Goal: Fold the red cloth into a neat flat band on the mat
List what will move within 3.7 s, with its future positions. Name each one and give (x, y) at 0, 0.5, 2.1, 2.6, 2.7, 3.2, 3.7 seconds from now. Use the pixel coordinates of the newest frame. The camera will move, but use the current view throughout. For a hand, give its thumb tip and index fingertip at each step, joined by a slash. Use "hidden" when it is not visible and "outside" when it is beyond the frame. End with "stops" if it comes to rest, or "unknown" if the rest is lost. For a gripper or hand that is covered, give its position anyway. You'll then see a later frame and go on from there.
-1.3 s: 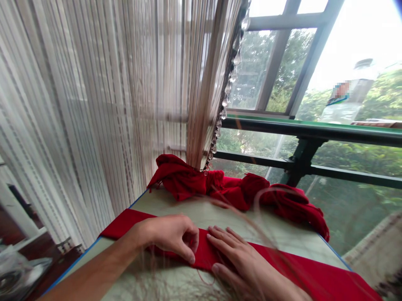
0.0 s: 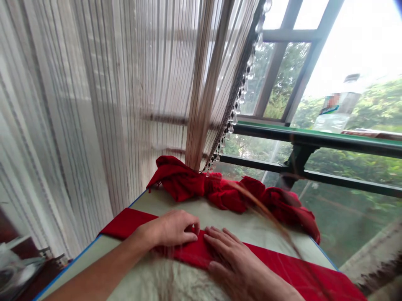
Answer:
red cloth folded into a long band: (201, 250) (207, 249) (209, 247) (207, 248) (208, 248) (212, 249) (212, 250)
left hand: (195, 239)/(197, 236) (197, 225)/(196, 224) (197, 251)/(202, 250) (197, 253)/(202, 251) (196, 253)/(202, 251) (202, 257)/(208, 257) (205, 262)/(204, 258)
right hand: (207, 268)/(201, 237) (218, 243)/(214, 249) unknown

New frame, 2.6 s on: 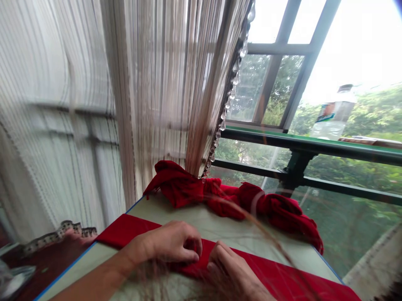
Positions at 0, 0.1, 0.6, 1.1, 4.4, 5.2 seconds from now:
left hand: (195, 264)/(200, 261) (195, 263)/(200, 262) (200, 268)/(207, 268) (203, 273)/(202, 270) (192, 265)/(192, 262) (195, 265)/(193, 260)
right hand: (209, 264)/(212, 272) (211, 263)/(213, 271) (216, 257)/(216, 263) (219, 249)/(220, 259) (226, 290)/outside (230, 276)/(234, 274)

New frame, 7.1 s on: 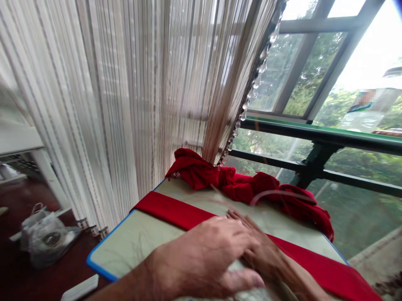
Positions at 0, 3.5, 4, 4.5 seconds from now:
red cloth folded into a long band: (231, 234) (221, 230) (227, 227) (228, 231)
left hand: (257, 275)/(256, 237) (262, 201)/(261, 200) unknown

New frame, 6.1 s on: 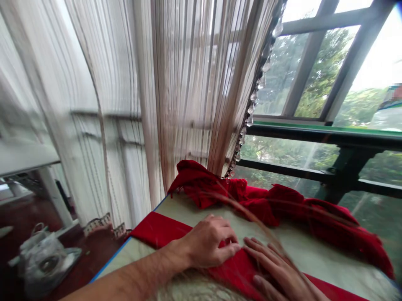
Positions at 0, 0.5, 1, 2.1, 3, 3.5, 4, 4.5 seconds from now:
red cloth folded into a long band: (237, 269) (237, 269) (237, 269) (215, 253) (224, 258) (224, 258) (225, 257) (228, 260)
left hand: (237, 249)/(235, 249) (228, 230)/(210, 238) (202, 195)/(199, 206) (201, 202)/(198, 209) stops
right hand: (249, 278)/(235, 244) (256, 280)/(238, 243) (212, 270)/(198, 245) (175, 298)/(159, 253) (174, 296)/(161, 247) (172, 291)/(160, 243) (175, 282)/(166, 242) (182, 265)/(171, 238)

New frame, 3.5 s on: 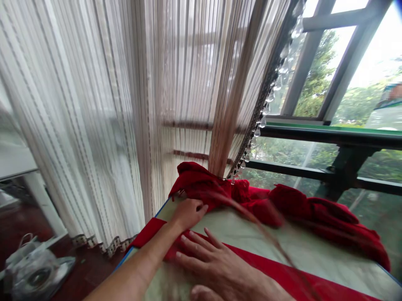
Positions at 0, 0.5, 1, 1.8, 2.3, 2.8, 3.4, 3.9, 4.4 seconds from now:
left hand: (207, 205)/(203, 213) (207, 205)/(203, 213) (207, 204)/(203, 213) (207, 205)/(202, 214) (206, 204)/(203, 212) (207, 204)/(203, 213) (220, 213)/(220, 213) (232, 227)/(233, 228) (233, 224)/(234, 226)
right hand: outside/(171, 255) (190, 298)/(176, 253) (195, 278)/(180, 248) (203, 262)/(190, 233) (234, 280)/(219, 240) (237, 291)/(222, 250) (241, 288)/(225, 252) (242, 285)/(229, 253) (240, 287)/(228, 252)

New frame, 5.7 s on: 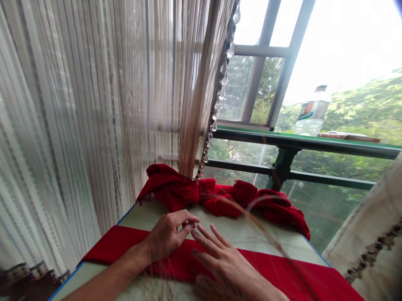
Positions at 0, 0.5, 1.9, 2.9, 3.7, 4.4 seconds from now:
left hand: (194, 225)/(200, 226) (193, 226)/(200, 228) (192, 227)/(199, 228) (191, 236)/(196, 237) (198, 237)/(198, 238) (195, 244)/(198, 243)
right hand: (198, 278)/(189, 257) (196, 278)/(190, 255) (203, 266)/(194, 256) (211, 263)/(209, 267) (213, 251)/(198, 245) (212, 268)/(212, 276)

